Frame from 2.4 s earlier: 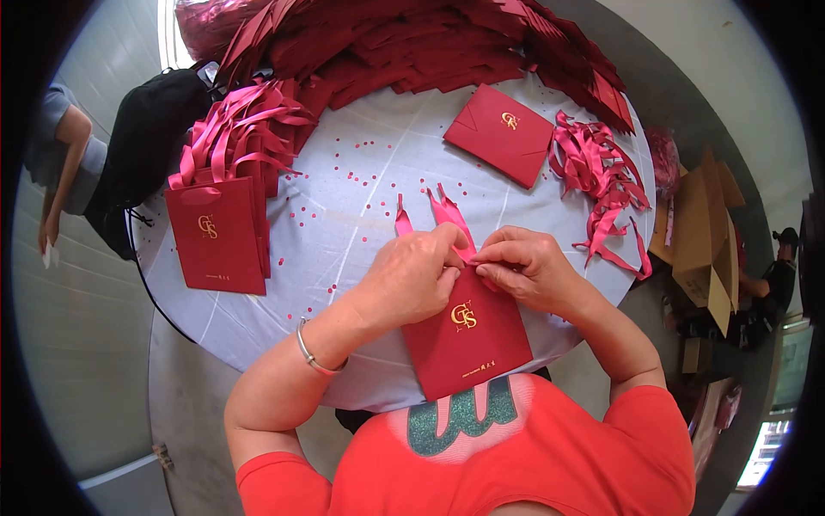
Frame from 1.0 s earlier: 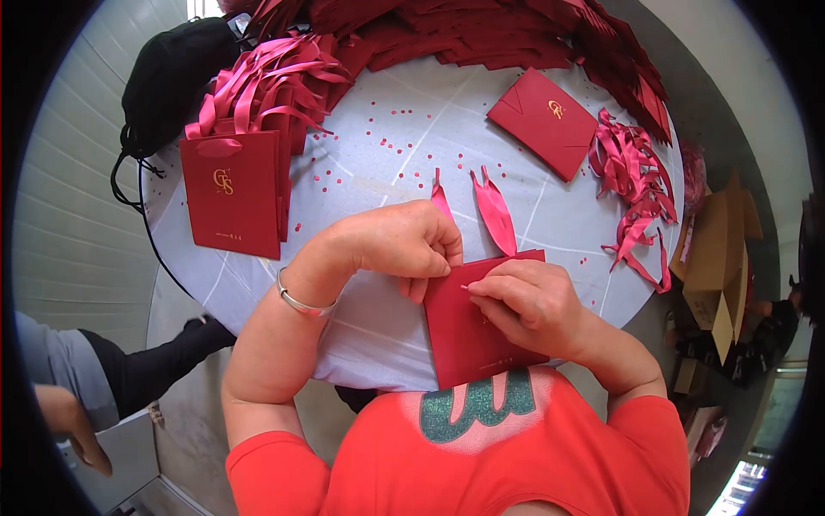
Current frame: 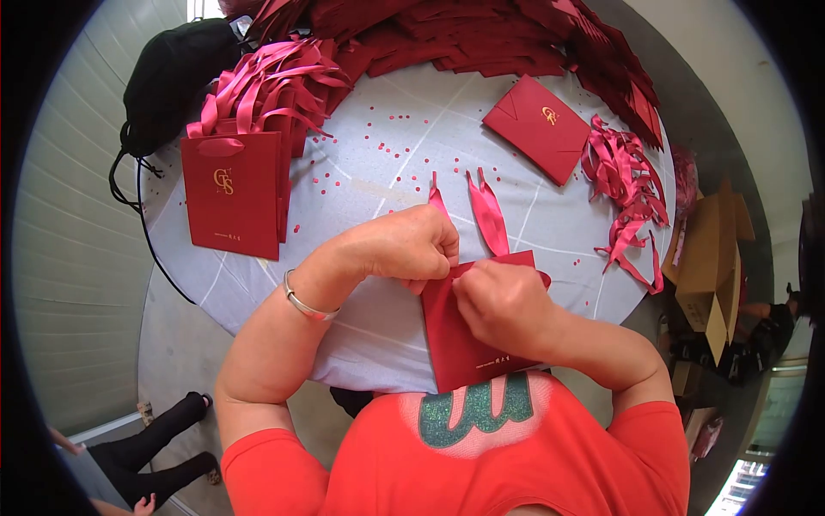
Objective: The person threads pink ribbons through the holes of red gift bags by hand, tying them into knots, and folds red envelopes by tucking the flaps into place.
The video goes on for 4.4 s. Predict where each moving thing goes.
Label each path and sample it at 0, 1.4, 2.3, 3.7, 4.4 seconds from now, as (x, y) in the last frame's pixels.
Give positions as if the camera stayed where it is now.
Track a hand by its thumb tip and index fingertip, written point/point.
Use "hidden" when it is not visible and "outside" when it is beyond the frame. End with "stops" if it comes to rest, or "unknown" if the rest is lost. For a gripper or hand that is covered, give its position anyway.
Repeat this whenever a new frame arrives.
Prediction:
red gift bag with gold logo: (482, 325) (495, 323) (484, 313) (220, 185) (227, 208)
pink satin ribbon: (541, 277) (518, 325) (483, 269) (212, 126) (213, 169)
left hand: (438, 270)/(444, 275) (469, 297)/(471, 277) (441, 235)/(408, 246) (415, 185)/(411, 161) (413, 208)/(406, 185)
right hand: (463, 293)/(468, 290) (465, 277)/(457, 259) (529, 235)/(531, 246) (252, 139)/(262, 131) (517, 150)/(543, 104)

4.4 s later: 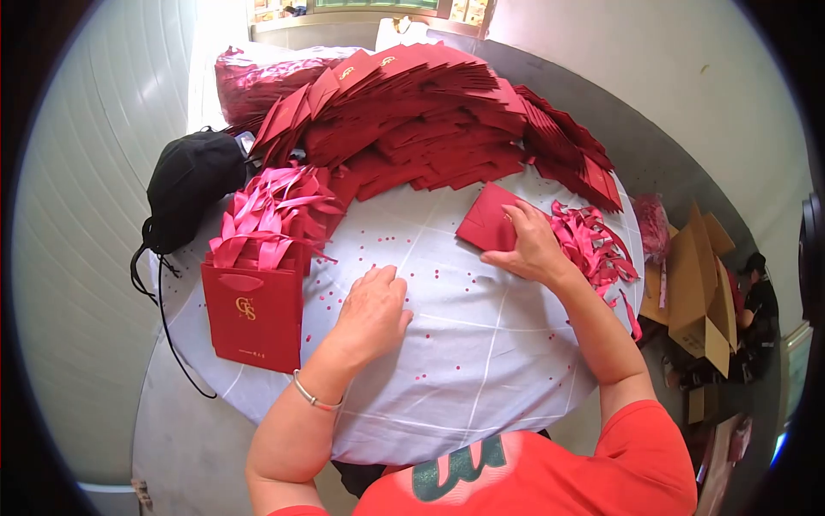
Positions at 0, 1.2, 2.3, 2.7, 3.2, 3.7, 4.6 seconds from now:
red gift bag with gold logo: (496, 222) (438, 356) (430, 371) (426, 370) (426, 380) (430, 382) (442, 391)
pink satin ribbon: hidden hidden hidden (572, 233) (554, 254) (544, 273) (536, 277)
left hand: (406, 315)/(398, 297) (431, 309)/(427, 306) (439, 314)/(433, 311) (438, 314)/(431, 309) (435, 321)/(425, 323) (436, 324)/(432, 326) (446, 345)/(459, 344)
right hand: (486, 254)/(503, 210) (475, 389)/(441, 342) (507, 270)/(508, 258) (547, 247)/(560, 247) (537, 258)/(534, 249) (469, 303)/(472, 272) (475, 339)/(474, 332)

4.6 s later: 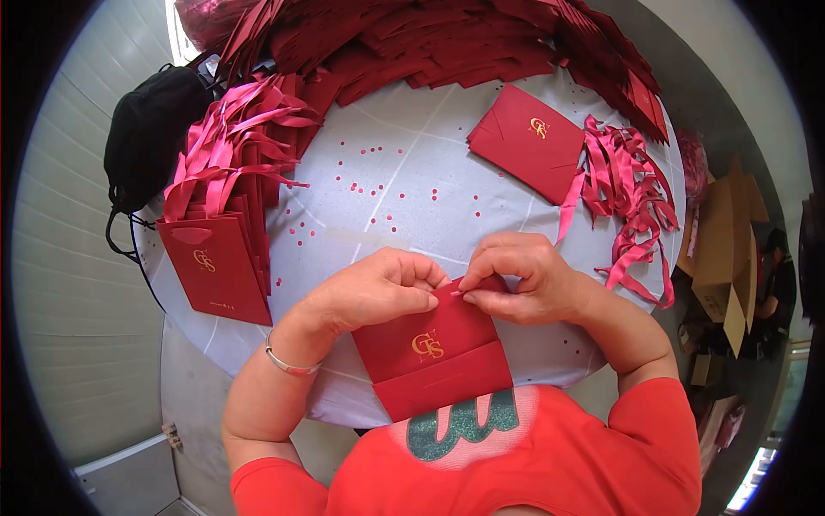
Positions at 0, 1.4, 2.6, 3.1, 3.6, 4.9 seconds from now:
red gift bag with gold logo: (431, 351) (427, 359) (440, 367) stops
pink satin ribbon: (566, 219) (547, 234) (520, 275) (507, 286) (479, 300) (444, 280)
left hand: (435, 300)/(453, 297) (428, 305)/(437, 304) (453, 326)/(448, 312) (453, 313)/(443, 304) (447, 303)/(437, 294) (424, 307)/(442, 292)
right hand: (474, 294)/(473, 286) (446, 312)/(452, 294) (441, 243)/(441, 252) (451, 204)/(450, 208) (501, 306)/(512, 289) (468, 299)/(459, 290)

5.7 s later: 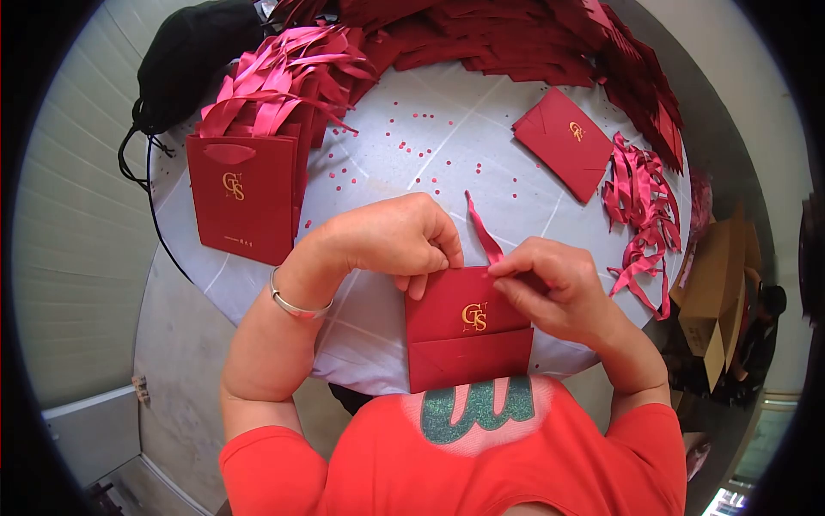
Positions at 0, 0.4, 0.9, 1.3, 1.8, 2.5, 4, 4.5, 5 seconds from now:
red gift bag with gold logo: (469, 326) (459, 329) (457, 330) (456, 332) (461, 333) (486, 331) (430, 327) (423, 331) (416, 330)
pink satin ribbon: (492, 252) (480, 246) (475, 243) (475, 241) (480, 237) (520, 328) (449, 291) (438, 295) (442, 294)
left hand: (442, 268)/(456, 272) (434, 268)/(446, 273) (437, 270)/(436, 277) (438, 272)/(434, 278) (431, 271)/(434, 281) (449, 309)/(459, 300) (406, 255)/(418, 250) (399, 258)/(412, 257) (395, 257)/(409, 256)
right hand: (502, 282)/(501, 269) (463, 301)/(466, 293) (455, 296)/(462, 289) (452, 296)/(458, 291) (445, 294)/(450, 281) (450, 284)/(431, 266) (504, 275)/(500, 274) (445, 234)/(446, 205) (454, 219)/(458, 215)

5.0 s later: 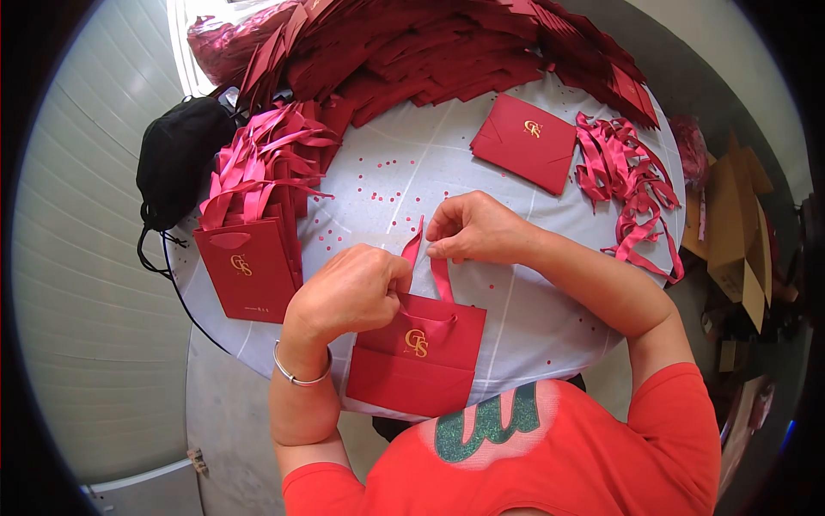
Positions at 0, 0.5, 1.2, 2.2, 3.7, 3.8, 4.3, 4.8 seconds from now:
left hand: (382, 295)/(395, 291) (382, 295)/(395, 293) (387, 297)/(399, 295) (389, 296)/(403, 293) (414, 316)/(414, 289) (410, 318)/(413, 297) (414, 324)/(413, 301) (411, 319)/(412, 279)
right hand: (428, 249)/(433, 244) (433, 236)/(432, 235) (430, 241)/(435, 226) (440, 226)/(438, 221) (435, 219)/(439, 220) unknown

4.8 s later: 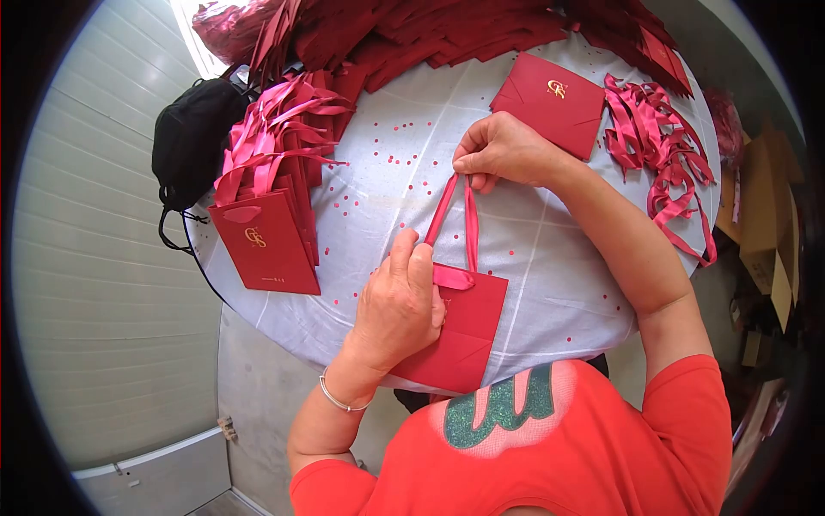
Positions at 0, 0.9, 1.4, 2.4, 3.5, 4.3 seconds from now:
red gift bag with gold logo: (445, 328) (419, 251) (516, 298) stops
pink satin ribbon: (451, 276) (373, 356) (504, 191) stops
pink satin ribbon: hidden hidden hidden (674, 227) (646, 216) (634, 217)
left hand: (425, 289)/(423, 247) (492, 344)/(477, 302) (453, 290)/(419, 235) (505, 246)/(499, 239) (519, 240)/(507, 233) (504, 243)/(499, 235)
right hand: (454, 164)/(456, 166) outside (612, 128)/(610, 119) (533, 230)/(532, 221) (552, 249)/(555, 241) (532, 243)/(535, 233)

